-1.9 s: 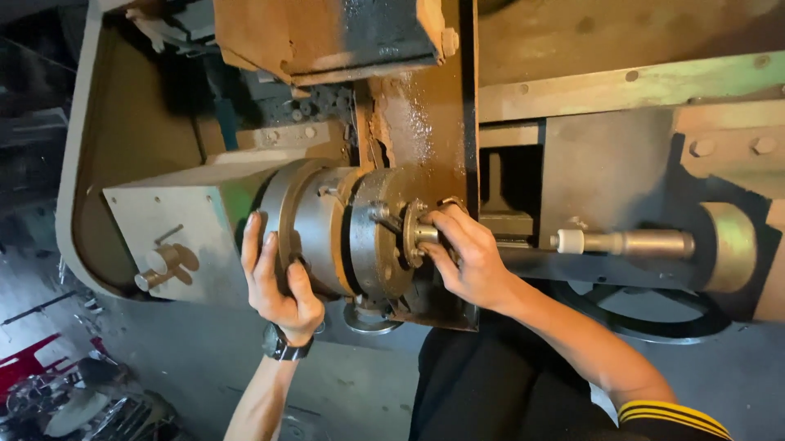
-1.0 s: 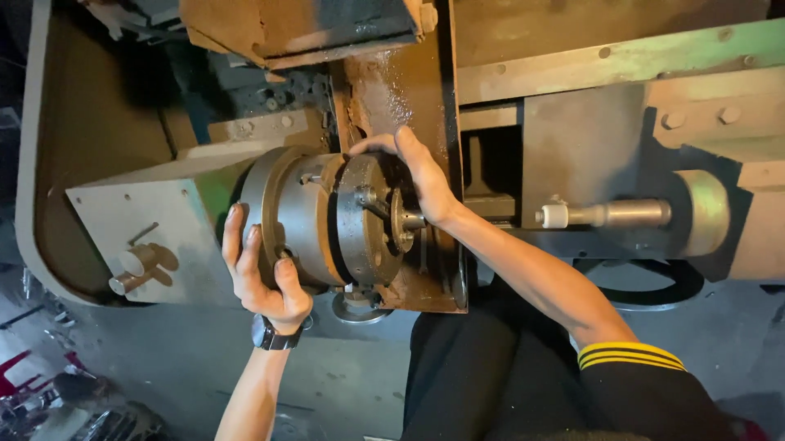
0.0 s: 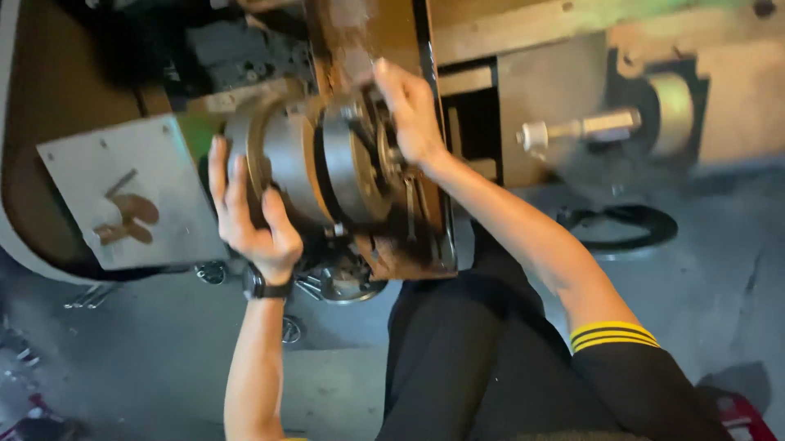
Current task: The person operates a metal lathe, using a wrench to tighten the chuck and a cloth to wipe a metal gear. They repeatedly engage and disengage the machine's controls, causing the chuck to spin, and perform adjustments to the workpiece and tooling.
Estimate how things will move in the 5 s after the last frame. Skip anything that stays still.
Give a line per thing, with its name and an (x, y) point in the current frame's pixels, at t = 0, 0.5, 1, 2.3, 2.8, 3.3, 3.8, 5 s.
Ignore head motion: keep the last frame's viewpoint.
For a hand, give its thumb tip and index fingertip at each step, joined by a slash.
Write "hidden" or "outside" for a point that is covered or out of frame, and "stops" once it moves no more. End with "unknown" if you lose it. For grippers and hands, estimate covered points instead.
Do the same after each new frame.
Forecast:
round metal lathe chuck: (313, 162) (317, 173) (296, 195) (307, 202) stops
shiny steel cylindrical pin: hidden hidden hidden hidden hidden (221, 215) (141, 265) (159, 253)
long metal pipe handle: hidden (426, 230) (440, 242) (378, 257) (374, 260) (436, 255) (442, 228) (420, 233)
small gear-like metal ring: (110, 212) (110, 212) (110, 212) (110, 212) (110, 212) (110, 212) (114, 272) (359, 415)
left hand: (263, 192)/(238, 157) (266, 190)/(228, 179) (268, 219)/(217, 229) (404, 157)/(389, 135) (423, 151)/(388, 141) (216, 263)/(185, 251) (120, 312)/(4, 352) outside/(329, 417)
right hand: (384, 71)/(351, 90) (433, 282)/(455, 254) (438, 269)/(444, 271) (375, 271)/(362, 257) (367, 270)/(355, 249) (440, 292)/(443, 273) (439, 254)/(456, 233) (358, 435)/(358, 434)

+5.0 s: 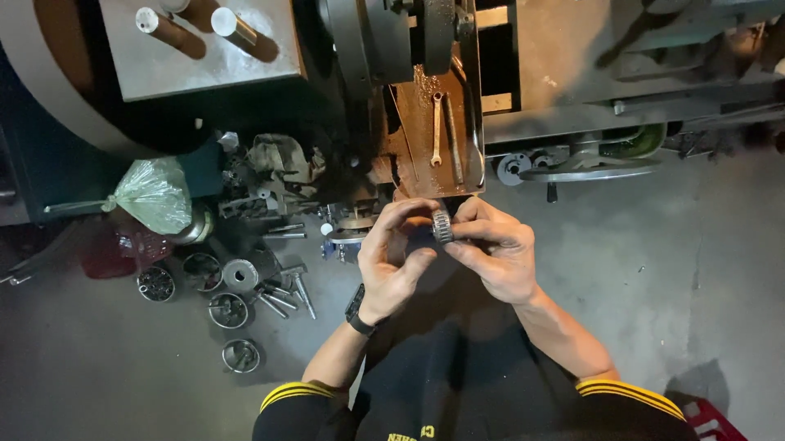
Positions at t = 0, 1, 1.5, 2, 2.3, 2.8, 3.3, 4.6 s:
small gear-like metal ring: (442, 227) (552, 162) (576, 128) (583, 129) (574, 136) (513, 169) (385, 229) (230, 198)
dirty gray-brown cloth: (280, 165) (280, 165) (280, 165) (280, 165) (280, 165) (280, 165) (280, 165) (297, 158)
left hand: (437, 249)/(422, 204) (550, 180)/(527, 149) (574, 150)/(547, 126) (583, 146)/(552, 125) (586, 151)/(566, 125) (521, 178)/(506, 150) (373, 228)/(375, 218) (251, 181)/(251, 181)
right hand: (444, 243)/(446, 239) (565, 166)/(555, 178) (581, 142)/(581, 144) (589, 143)/(589, 143) (573, 137)/(577, 152) (509, 167)/(519, 179) (416, 154)/(414, 147) (304, 138)/(300, 111)

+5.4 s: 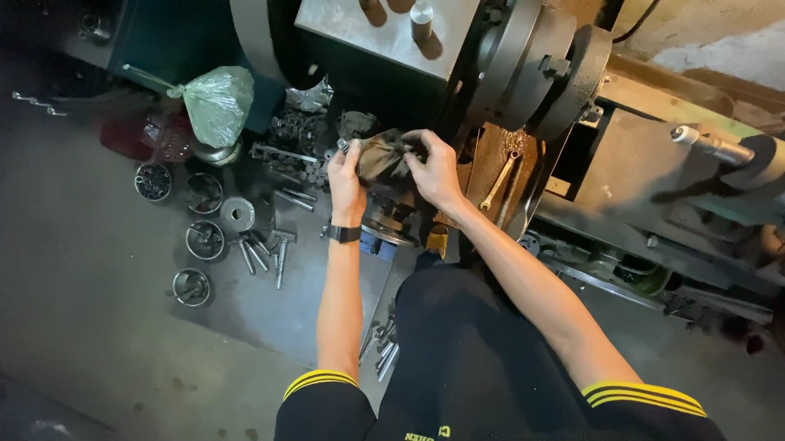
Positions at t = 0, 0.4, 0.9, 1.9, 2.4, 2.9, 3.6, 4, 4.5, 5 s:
small gear-like metal ring: (343, 146) (348, 138) (360, 153) (373, 160) (369, 159) (367, 158) (369, 162) (371, 162) (375, 164) hidden
dirty gray-brown cloth: (383, 157) (375, 149) (394, 138) (392, 164) stops
left hand: (358, 140)/(364, 139) (377, 146)/(373, 138) (374, 154)/(362, 152) (369, 164)/(367, 145) (364, 160)/(368, 150) (361, 164)/(361, 152) (362, 166)/(364, 159) (366, 167)/(366, 159) (370, 170)/(373, 160) (375, 166)/(373, 161)
right hand: (408, 152)/(404, 137) (387, 159)/(388, 149) (406, 117)/(405, 118) (389, 154)/(398, 138) (391, 149)/(388, 133) (379, 157)/(384, 139) (386, 158)/(387, 141) (388, 159)/(388, 144) (386, 149)/(396, 153) (388, 154)/(398, 138)

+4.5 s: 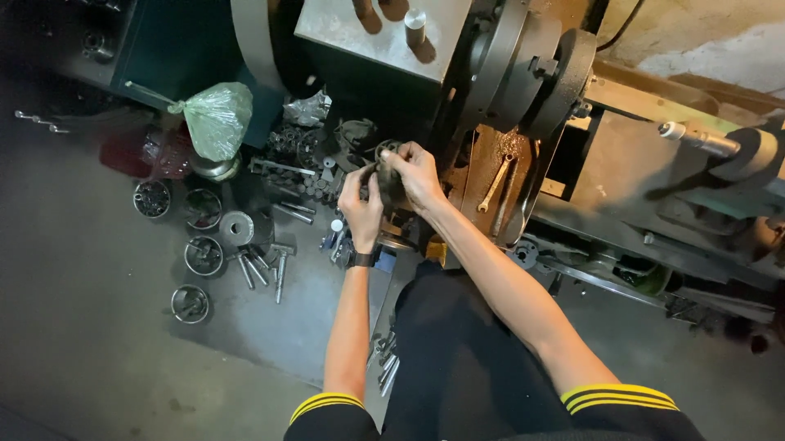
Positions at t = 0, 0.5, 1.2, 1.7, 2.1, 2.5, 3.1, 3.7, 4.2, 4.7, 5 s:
small gear-like metal ring: (374, 168) hidden hidden hidden hidden hidden hidden (353, 149) (287, 210) (417, 17) (402, 6)
dirty gray-brown cloth: (389, 175) (388, 169) (378, 154) (381, 158) (374, 157) (375, 159) (369, 153) (371, 166) (353, 162) stops
left hand: (370, 174)/(372, 164) (374, 171)/(372, 166) (365, 157)/(372, 165) (366, 160)/(371, 173) (364, 157)/(370, 167) (366, 155)/(370, 164) (356, 152)/(363, 164) (351, 155)/(358, 156) (286, 198)/(271, 185) (430, 32)/(427, 2) (407, 15)/(372, 18)
right hand: (385, 154)/(395, 157) (387, 159)/(396, 143) (369, 151)/(386, 140) (373, 147)/(387, 135) (367, 144)/(387, 137) (368, 145)/(386, 140) (359, 141)/(378, 130) (360, 160)/(370, 135) (369, 169)/(365, 151) (497, 226)/(495, 216) (542, 281)/(537, 278)

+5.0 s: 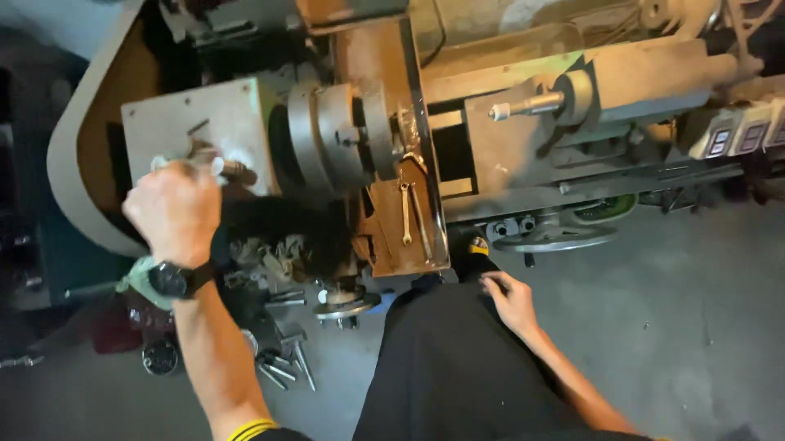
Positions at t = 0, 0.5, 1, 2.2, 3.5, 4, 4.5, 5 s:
large handwheel with crank handle: (554, 239) (554, 239) (554, 239) (568, 234) (595, 230) stops
sliding grinding spindle head: (648, 80) (648, 80) (648, 80) (589, 98) (573, 82) stops
right hand: (488, 279)/(483, 278) (549, 299)/(546, 298) (550, 276)/(570, 260) (562, 264)/(562, 261) (683, 148)/(741, 115) (676, 139)/(734, 105) (715, 120)/(727, 110) (714, 162)/(705, 163)

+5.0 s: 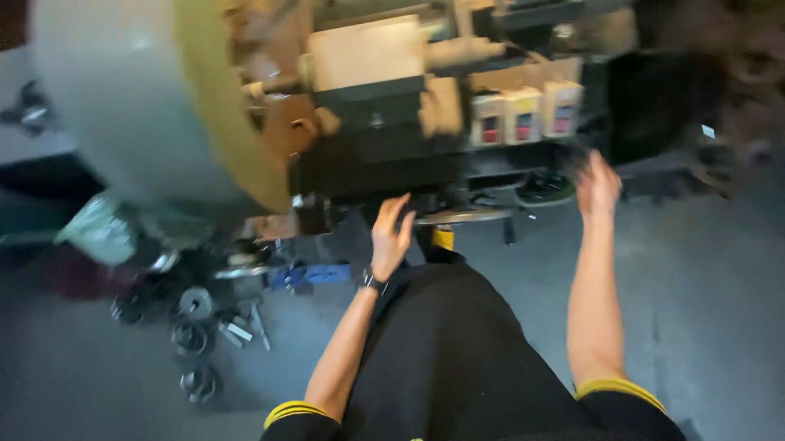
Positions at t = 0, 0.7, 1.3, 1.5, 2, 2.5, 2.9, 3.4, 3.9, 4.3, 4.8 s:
sliding grinding spindle head: (368, 64) (384, 68) (375, 71) (375, 73) (381, 72) (378, 72) (372, 71) (380, 70) (379, 72) (373, 69) (382, 74)
left hand: (409, 214)/(405, 197) (232, 276)/(223, 292) (240, 270)/(223, 280) stops
right hand: (587, 155)/(582, 156) (507, 234)/(516, 239) (422, 259)/(433, 264) (411, 253)/(419, 252) (503, 250)/(505, 251) (483, 252)/(492, 255) (406, 251)/(419, 249) (502, 248)/(505, 250) (484, 253)/(499, 250) (407, 252)/(418, 251) (503, 248)/(505, 249)

